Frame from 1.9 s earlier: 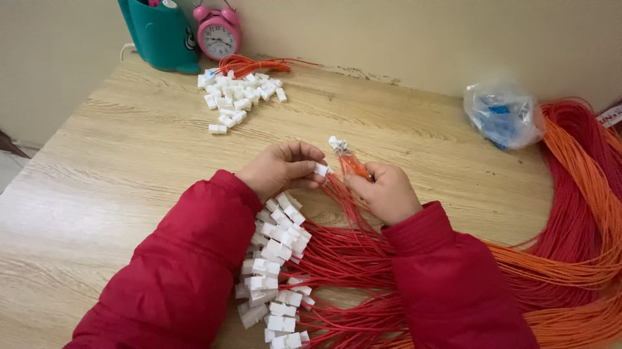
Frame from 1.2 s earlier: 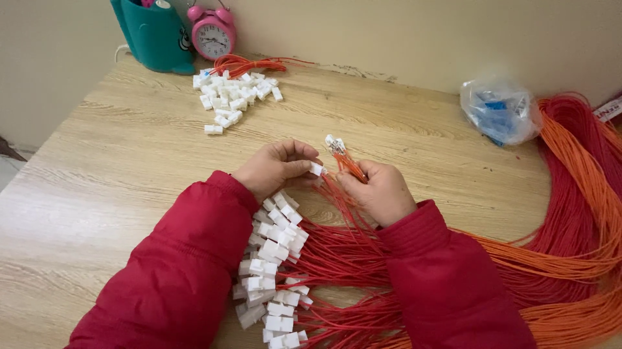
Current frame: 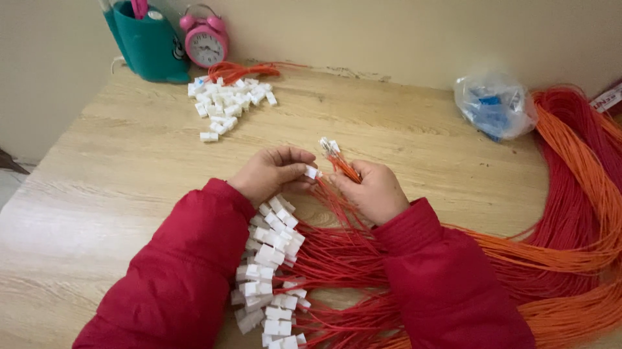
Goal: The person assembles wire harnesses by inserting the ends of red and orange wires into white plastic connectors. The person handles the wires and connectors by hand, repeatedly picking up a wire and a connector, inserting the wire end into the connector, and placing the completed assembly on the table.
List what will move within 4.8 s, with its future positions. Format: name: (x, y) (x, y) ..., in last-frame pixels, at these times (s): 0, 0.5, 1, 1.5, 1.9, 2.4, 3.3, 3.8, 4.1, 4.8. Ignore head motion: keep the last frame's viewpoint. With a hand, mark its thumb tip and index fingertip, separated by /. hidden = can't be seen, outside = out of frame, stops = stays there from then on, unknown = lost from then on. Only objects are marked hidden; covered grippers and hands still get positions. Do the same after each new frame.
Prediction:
bundle of orange wires with metal terminals: (346, 170) (345, 172) (339, 173) (339, 171) (341, 167) (326, 181) (345, 178) (337, 171) (336, 169) (331, 167)
bunch of white connectors with paired red and orange wires: (330, 145) (330, 145) (330, 145) (330, 145) (330, 145) (330, 145) (367, 134) (347, 133) stops
left hand: (306, 170)/(312, 161) (307, 168)/(312, 163) (307, 172)/(311, 165) (308, 172)/(312, 168) (309, 172)/(314, 166) (308, 172)/(310, 163) (308, 189)/(312, 188) (304, 188)/(312, 183) (315, 171)/(315, 162) (313, 170)/(311, 168)
right hand: (334, 179)/(343, 183) (331, 176)/(349, 186) (327, 177)/(334, 182) (328, 175)/(332, 179) (335, 171)/(336, 178) (320, 194)/(325, 199) (344, 194)/(351, 188) (338, 180)/(337, 191) (340, 177)/(343, 194) (327, 176)/(325, 178)

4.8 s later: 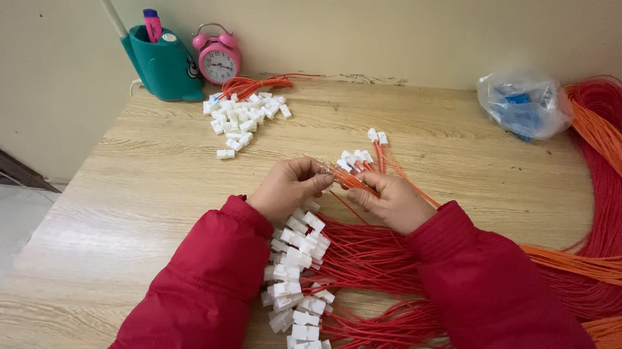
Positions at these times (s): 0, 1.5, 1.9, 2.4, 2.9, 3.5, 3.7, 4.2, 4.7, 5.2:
bundle of orange wires with metal terminals: (351, 180) (376, 174) (371, 177) (364, 179) (366, 170) (334, 210) (344, 200) (357, 188) (362, 173) (375, 167)
left hand: (332, 184)/(330, 182) (319, 177)/(327, 171) (320, 177)/(329, 172) (321, 177)/(329, 172) (323, 177)/(331, 170) (320, 180)/(325, 169) (313, 168)/(315, 153) (331, 177)/(330, 168) (330, 178)/(332, 166) (319, 170)/(324, 163)
right hand: (347, 189)/(345, 192) (363, 183)/(368, 189) (360, 183)/(361, 188) (361, 191)/(364, 198) (358, 173)/(365, 192) (338, 227)/(354, 222) (343, 216)/(351, 213) (345, 206)/(356, 212) (348, 181)/(352, 182) (362, 178)/(366, 187)

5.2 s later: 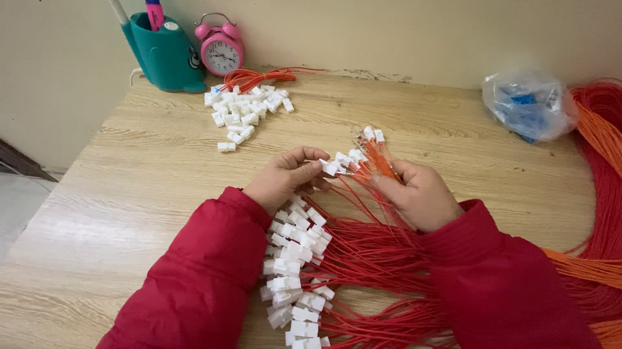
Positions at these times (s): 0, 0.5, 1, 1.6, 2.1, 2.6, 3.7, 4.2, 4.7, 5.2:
bundle of orange wires with metal terminals: (379, 163) (378, 162) (379, 162) (371, 168) (368, 167) (367, 168) (362, 170) (375, 153) (329, 202) (357, 185)
left hand: (322, 165)/(327, 159) (320, 164)/(325, 159) (321, 165)/(326, 159) (328, 171)/(330, 162) (327, 174)/(330, 164) (326, 175)/(328, 164) (325, 175)/(328, 165) (324, 173)/(326, 162) (325, 177)/(327, 163) (321, 164)/(320, 180)
right hand: (366, 175)/(369, 183) (366, 173)/(366, 178) (364, 174)/(368, 180) (361, 178)/(365, 183) (362, 176)/(362, 176) (362, 177)/(362, 179) (356, 179)/(364, 184) (370, 156)/(376, 167) (337, 218)/(350, 213) (352, 198)/(354, 203)

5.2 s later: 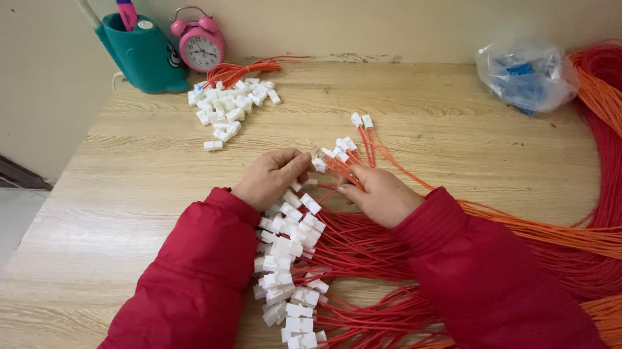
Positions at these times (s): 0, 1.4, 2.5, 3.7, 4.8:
bundle of orange wires with metal terminals: (347, 174) (352, 163) (353, 158) (371, 153) (368, 153)
white connector on a red wire: hidden (312, 175) (313, 176) (313, 162) (309, 162)
left hand: (308, 155)/(309, 172) (312, 162)/(318, 154) (310, 165)/(323, 155) (304, 161)/(316, 154) (310, 174)/(315, 155)
right hand: (343, 188)/(345, 193) (339, 161)/(342, 170) (336, 163)/(342, 170) (355, 172)/(359, 167) (352, 165)/(355, 162)

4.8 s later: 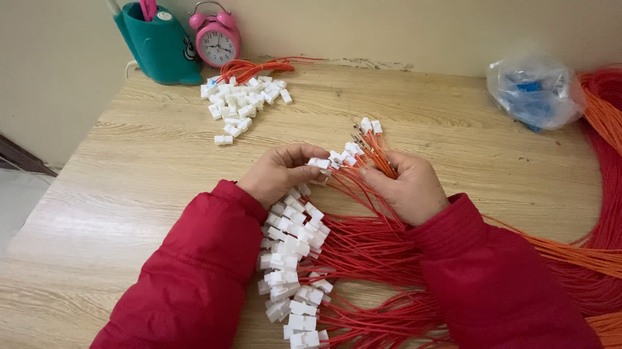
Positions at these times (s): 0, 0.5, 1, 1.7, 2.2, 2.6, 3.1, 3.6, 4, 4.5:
bundle of orange wires with metal terminals: (379, 158) (379, 159) (370, 164) (368, 162) (364, 163) (366, 164) (360, 167) (361, 165) (360, 166) (365, 161)
white connector on a red wire: (319, 163) (319, 164) (322, 168) (324, 172) stops
right hand: (363, 168)/(365, 166) (361, 171)/(364, 168) (358, 172)/(358, 170) (356, 174)/(357, 172) (350, 172)/(353, 168) (350, 176)/(353, 174) (349, 179)/(351, 179) (354, 175)/(353, 171) (348, 174)/(350, 174) (352, 172)/(356, 171)

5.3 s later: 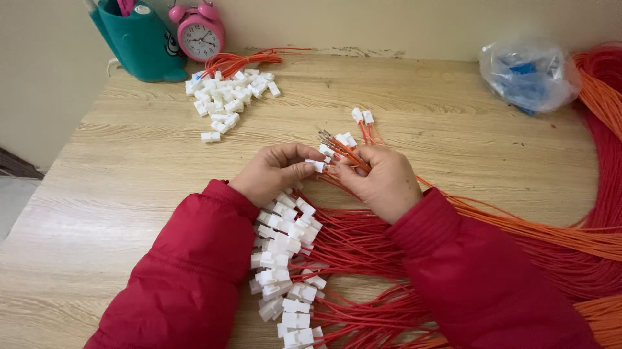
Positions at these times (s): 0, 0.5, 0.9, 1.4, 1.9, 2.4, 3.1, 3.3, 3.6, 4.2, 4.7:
bundle of orange wires with metal terminals: (350, 156) (345, 157) (349, 153) (346, 157) (346, 157) (344, 158) (386, 121) (339, 159) (330, 166) (324, 165) (318, 164)
white connector on a red wire: (316, 166) (315, 166) (314, 165) (313, 165) (315, 164) (316, 166) (318, 157) (316, 155) (322, 151) hidden hidden
left hand: (315, 168)/(320, 157) (315, 169)/(320, 158) (313, 167)/(319, 156) (313, 166)/(319, 156) (314, 165)/(321, 156) (312, 169)/(318, 155) (315, 158)/(318, 150) (307, 152)/(311, 139) (300, 150)/(310, 136) (314, 148)/(332, 129) (307, 128)/(330, 111)
right hand: (339, 167)/(343, 164) (338, 169)/(344, 169) (340, 168)/(348, 167) (338, 169)/(346, 170) (339, 169)/(346, 173) (336, 169)/(344, 172) (372, 128)/(366, 153) (335, 174)/(338, 176) (344, 179)/(337, 175) (320, 168)/(316, 184) (319, 171)/(326, 180)

